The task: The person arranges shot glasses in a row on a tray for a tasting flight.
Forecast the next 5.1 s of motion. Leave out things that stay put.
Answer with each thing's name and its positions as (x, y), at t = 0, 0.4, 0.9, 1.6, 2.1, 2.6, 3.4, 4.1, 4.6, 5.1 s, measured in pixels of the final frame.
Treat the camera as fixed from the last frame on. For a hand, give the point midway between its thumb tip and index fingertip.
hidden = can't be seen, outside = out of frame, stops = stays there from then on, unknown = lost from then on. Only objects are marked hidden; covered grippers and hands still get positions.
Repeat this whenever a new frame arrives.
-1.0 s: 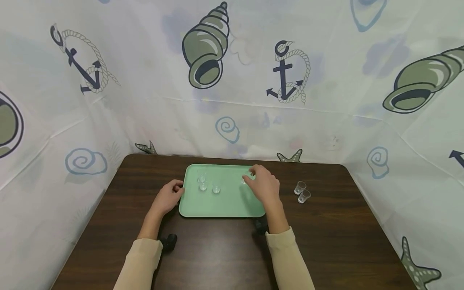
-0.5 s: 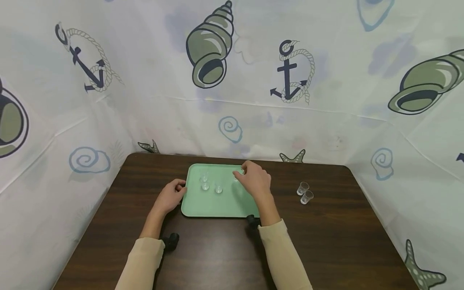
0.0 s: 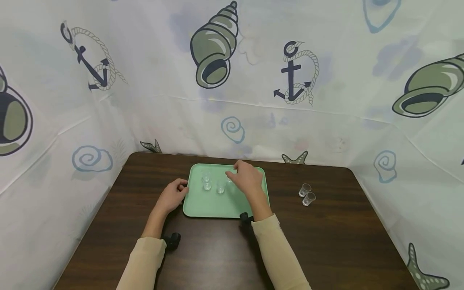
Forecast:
clear shot glass: (231, 176) (225, 178) (222, 177) stops
right hand: (224, 171) (220, 171) (216, 171) (215, 173) (215, 171) (226, 168) (248, 175) (269, 183) (289, 187) (306, 187)

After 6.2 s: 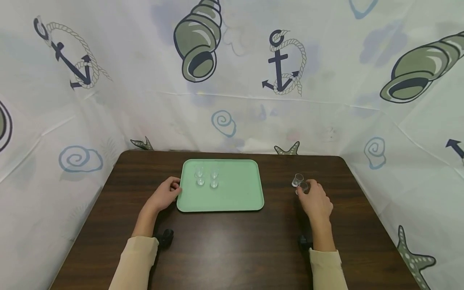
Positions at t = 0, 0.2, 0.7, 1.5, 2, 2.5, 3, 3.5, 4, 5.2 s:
clear shot glass: (302, 188) (302, 188) (302, 189) (301, 190) (291, 187) (280, 181) (269, 176) (262, 175) (250, 175) (229, 174)
right hand: (296, 184) (296, 185) (296, 185) (297, 186) (289, 182) (279, 176) (266, 171) (258, 169) (243, 168) (221, 169)

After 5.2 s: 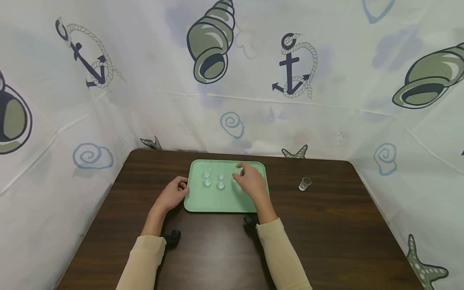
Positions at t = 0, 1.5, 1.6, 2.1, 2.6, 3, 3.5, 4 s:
right hand: (229, 170) (241, 168) (243, 169) (256, 169) (267, 171) (280, 172) (297, 174) (300, 178)

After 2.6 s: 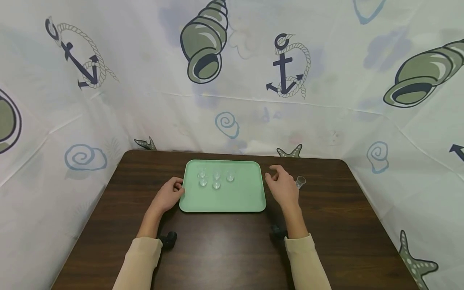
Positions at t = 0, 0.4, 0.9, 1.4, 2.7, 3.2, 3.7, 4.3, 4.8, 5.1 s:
clear shot glass: (301, 182) (301, 182) (301, 182) (299, 182) (299, 183) (299, 183) (294, 180) (283, 181) (272, 178) (266, 178)
right hand: (262, 170) (275, 171) (292, 173) (295, 177) (293, 178) (293, 178) (288, 174) (278, 174) (268, 172) (263, 173)

